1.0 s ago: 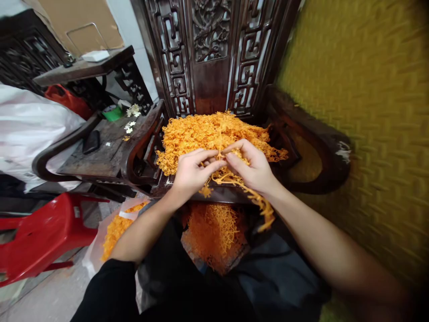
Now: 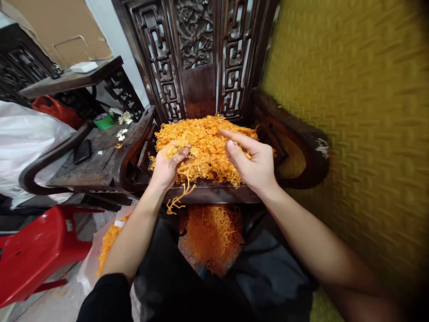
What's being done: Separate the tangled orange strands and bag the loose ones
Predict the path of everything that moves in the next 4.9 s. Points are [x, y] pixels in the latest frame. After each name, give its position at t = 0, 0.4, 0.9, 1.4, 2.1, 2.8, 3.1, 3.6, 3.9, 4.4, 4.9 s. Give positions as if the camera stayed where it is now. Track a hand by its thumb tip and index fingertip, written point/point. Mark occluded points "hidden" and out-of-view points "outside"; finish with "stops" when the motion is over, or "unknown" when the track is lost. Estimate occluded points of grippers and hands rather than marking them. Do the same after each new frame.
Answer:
orange branched strand: [182, 170] [190, 170] [192, 179] [204, 190] [201, 189] [183, 194] [192, 196] [201, 185] [204, 181] [189, 189] [192, 180]
left hand: [191, 149]/[186, 147] [189, 146]/[184, 153] [202, 155]/[204, 159] [209, 162]/[209, 169] [205, 156]/[195, 155] [203, 161]/[193, 167] [216, 172]/[212, 171] [215, 166]/[211, 168] [214, 166]/[214, 172] [207, 159]/[201, 163] [187, 141]/[187, 148]
right hand: [226, 145]/[218, 135] [209, 165]/[213, 170] [210, 152]/[212, 149] [200, 158]/[199, 140] [200, 159]/[197, 142] [239, 132]/[242, 139] [219, 155]/[217, 150] [208, 169]/[213, 146] [212, 156]/[216, 153] [243, 128]/[246, 136] [196, 181]/[196, 174]

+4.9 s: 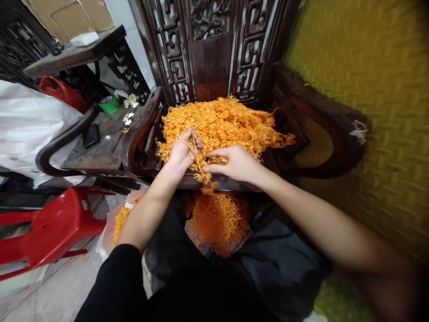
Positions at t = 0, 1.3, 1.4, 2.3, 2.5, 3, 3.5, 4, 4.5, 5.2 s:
orange branched strand: [200, 165] [203, 153] [210, 144] [216, 142] [197, 131] [217, 153] [225, 164] [205, 147] [208, 151] [208, 148]
small wad of orange bits: hidden hidden hidden hidden hidden hidden hidden [285, 125] [231, 158] [232, 145]
left hand: [196, 123]/[196, 131] [214, 145]/[208, 148] [210, 141]/[205, 142] [216, 136]/[206, 135] [189, 125]/[181, 126] [220, 140]/[213, 139] [230, 147]/[224, 153] [208, 135]/[202, 136] [211, 139]/[204, 133] [217, 152]/[203, 128]
right hand: [205, 166]/[205, 160] [263, 104]/[260, 115] [268, 105]/[264, 112] [214, 138]/[226, 144] [246, 118]/[256, 127] [239, 135]/[246, 138] [237, 138]/[234, 136] [271, 110]/[271, 113] [214, 146]/[212, 149] [214, 142]/[218, 145]

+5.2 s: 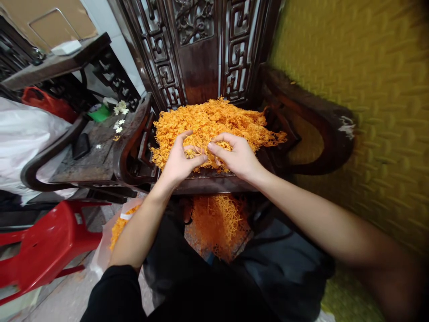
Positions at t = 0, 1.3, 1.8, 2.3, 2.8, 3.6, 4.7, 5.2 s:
orange branched strand: [201, 152] [197, 154] [191, 159] [198, 160] [200, 161] [199, 158] [192, 153] [178, 160]
small wad of orange bits: [225, 148] [275, 108] [220, 162] [220, 160] [222, 159] [223, 167] [212, 166] [198, 211]
left hand: [210, 156]/[194, 132] [207, 153]/[199, 131] [194, 144]/[183, 134] [200, 155]/[190, 144] [201, 159]/[192, 148] [198, 146]/[188, 145] [195, 133]/[186, 135] [182, 119]/[171, 123]
right hand: [206, 146]/[211, 149] [271, 87]/[272, 107] [201, 171]/[203, 169] [204, 163]/[203, 156] [206, 166]/[207, 155] [210, 164]/[204, 154] [196, 168]/[192, 163] [188, 203]/[202, 211]

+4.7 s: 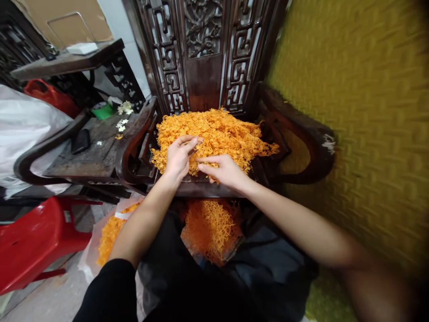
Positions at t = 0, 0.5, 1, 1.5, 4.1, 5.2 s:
orange branched strand: [194, 157] [182, 161] [247, 261] hidden hidden hidden
small wad of orange bits: [212, 170] [197, 210] [296, 147] [228, 160] hidden hidden
left hand: [198, 138]/[190, 139] [188, 125]/[178, 127] [209, 277]/[234, 282] [236, 187]/[229, 169] [214, 154]/[216, 155] [208, 164]/[214, 151]
right hand: [197, 170]/[193, 166] [189, 202]/[201, 211] [282, 133]/[276, 128] [227, 142]/[223, 152] [224, 150]/[229, 150] unknown

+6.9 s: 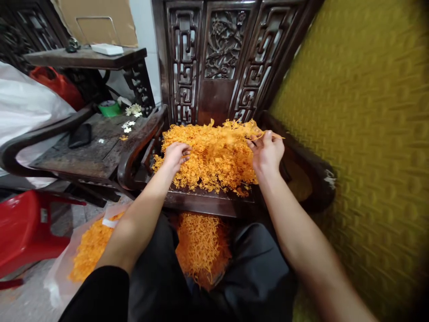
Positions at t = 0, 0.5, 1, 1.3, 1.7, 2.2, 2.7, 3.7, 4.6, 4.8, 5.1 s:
tangled orange strand cluster: [238, 134] [281, 125] [243, 151] [238, 150] [215, 141] [224, 157] [245, 145] [228, 157] [232, 144] [235, 148] [243, 152]
left hand: [189, 145]/[185, 145] [174, 137]/[174, 136] [179, 150]/[183, 141] [206, 151]/[212, 154] [215, 146]/[211, 146] [223, 159]/[217, 150] [206, 148]/[206, 151] [199, 137]/[199, 149] [189, 143]/[189, 145] [199, 146]/[199, 147] [207, 146]/[183, 124]
right hand: [272, 127]/[268, 134] [325, 125]/[318, 130] [261, 145]/[264, 133] [256, 151]/[253, 144] [222, 185]/[214, 167] [223, 166]/[223, 151] [250, 149]/[246, 140] [270, 142]/[244, 145] [248, 150]/[253, 133] [242, 154]/[248, 135] [235, 157]/[241, 139]

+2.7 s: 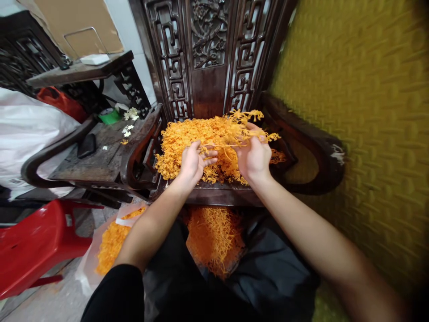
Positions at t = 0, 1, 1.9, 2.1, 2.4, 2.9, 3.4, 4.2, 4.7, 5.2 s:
tangled orange strand cluster: [238, 132] [222, 146] [223, 133] [227, 136] [234, 139] [215, 172] [216, 172] [226, 175] [230, 177] [282, 171]
left hand: [200, 141]/[201, 144] [189, 130]/[191, 143] [180, 138]/[181, 141] [191, 140]/[192, 141] [198, 138]/[172, 120] [211, 158]/[208, 150] [213, 164]/[207, 153] [216, 152]/[203, 163] [210, 147]/[192, 160] [188, 120]/[180, 140]
right hand: [244, 135]/[239, 126] [264, 125]/[237, 133] [241, 137]/[243, 118] [234, 141]/[239, 121] [227, 146]/[231, 127] [211, 155]/[215, 153] [215, 155]/[226, 153] [212, 166]/[230, 168] [216, 173]/[237, 174] [265, 164]/[285, 169]

